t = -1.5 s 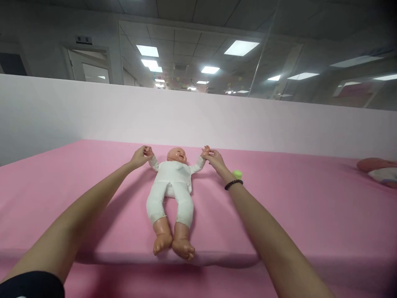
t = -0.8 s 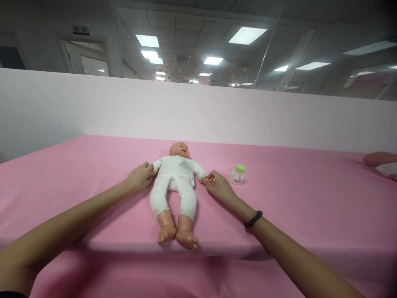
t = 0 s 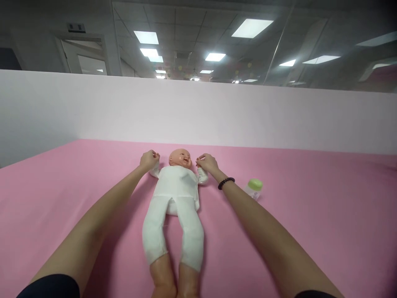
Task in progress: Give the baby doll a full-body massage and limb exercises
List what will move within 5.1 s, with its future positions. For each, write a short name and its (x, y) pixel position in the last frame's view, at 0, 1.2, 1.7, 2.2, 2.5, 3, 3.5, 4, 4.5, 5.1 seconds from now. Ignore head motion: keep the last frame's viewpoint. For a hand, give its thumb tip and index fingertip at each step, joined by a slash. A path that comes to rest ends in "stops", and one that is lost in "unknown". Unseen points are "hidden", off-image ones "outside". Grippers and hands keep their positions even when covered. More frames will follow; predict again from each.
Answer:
left hand: (158, 157)/(157, 156) (149, 194)/(155, 199) (163, 157)/(158, 155) (162, 155)/(157, 150) (148, 180)/(154, 181) (151, 182)/(151, 181) (165, 157)/(161, 160) (161, 155)/(159, 153) (150, 191)/(161, 186) (151, 161)/(147, 154)
right hand: (198, 163)/(199, 160) (220, 204)/(219, 210) (202, 158)/(202, 159) (203, 157)/(207, 154) (212, 186)/(208, 171) (212, 189)/(209, 180) unknown

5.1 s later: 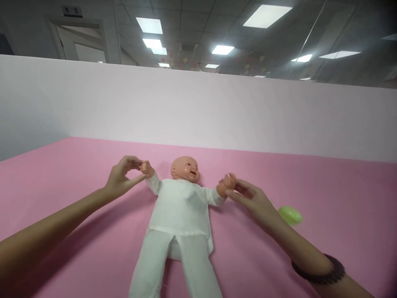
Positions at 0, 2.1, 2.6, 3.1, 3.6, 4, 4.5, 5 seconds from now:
baby doll in white outfit: (181, 222) (178, 202) (178, 205) (178, 200) (178, 218) (183, 229) (183, 223) (181, 226)
left hand: (147, 175)/(142, 164) (123, 185)/(117, 178) (126, 188)/(121, 180) (156, 258)/(138, 258) outside outside/(122, 282) (174, 213)/(177, 192) (147, 207)/(138, 186)
right hand: (224, 191)/(221, 184) (240, 196)/(247, 197) (238, 195)/(245, 196) (239, 196)/(246, 196) (228, 188)/(244, 194) (229, 191)/(242, 185) (196, 191)/(193, 175) (222, 186)/(228, 171)

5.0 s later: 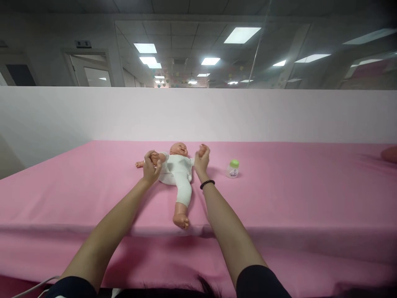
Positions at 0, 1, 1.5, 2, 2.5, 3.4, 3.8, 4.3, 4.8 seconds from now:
left hand: (159, 160)/(154, 150) (170, 158)/(170, 150) (167, 159)/(166, 150) (152, 212)/(153, 198) (172, 163)/(176, 156) (154, 206)/(155, 197) (167, 163)/(169, 156) (167, 164)/(168, 158) (154, 209)/(154, 199)
right hand: (199, 153)/(202, 145) (195, 154)/(197, 142) (192, 154)/(194, 143) (207, 160)/(214, 156) (186, 159)/(181, 149) (209, 161)/(214, 159) (188, 155)/(189, 147) (190, 154)/(191, 146) (210, 163)/(212, 160)

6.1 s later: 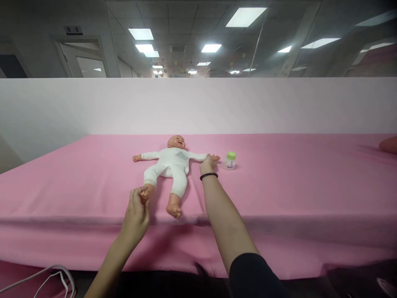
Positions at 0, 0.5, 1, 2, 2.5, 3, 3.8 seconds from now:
left hand: (147, 198)/(147, 188) (159, 157)/(160, 150) (164, 157)/(165, 152) (169, 152)/(171, 147) (164, 164)/(164, 157) (156, 205)/(153, 194) (155, 207)/(150, 196)
right hand: (208, 156)/(211, 154) (189, 144)/(193, 136) (186, 147)/(187, 138) (184, 148)/(184, 140) (194, 145)/(199, 140) unknown

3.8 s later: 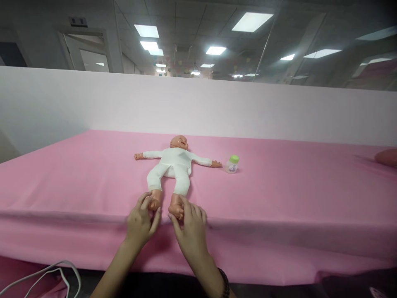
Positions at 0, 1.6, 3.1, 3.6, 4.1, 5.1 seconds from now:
left hand: (157, 207)/(153, 195) (142, 149)/(140, 151) (165, 150)/(165, 145) (155, 145)/(154, 144) (157, 150)/(157, 144) (146, 148)/(142, 146)
right hand: (171, 214)/(177, 196) (191, 194)/(193, 181) (188, 164)/(185, 154) (192, 177)/(190, 165) (195, 184)/(193, 170) (196, 205)/(189, 192)

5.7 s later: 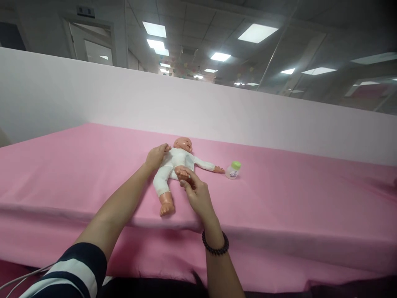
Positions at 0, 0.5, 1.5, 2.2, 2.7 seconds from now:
right hand: (184, 180)/(181, 168) (193, 210)/(188, 195) (196, 214)/(191, 199) (184, 178)/(183, 166) (199, 204)/(196, 193)

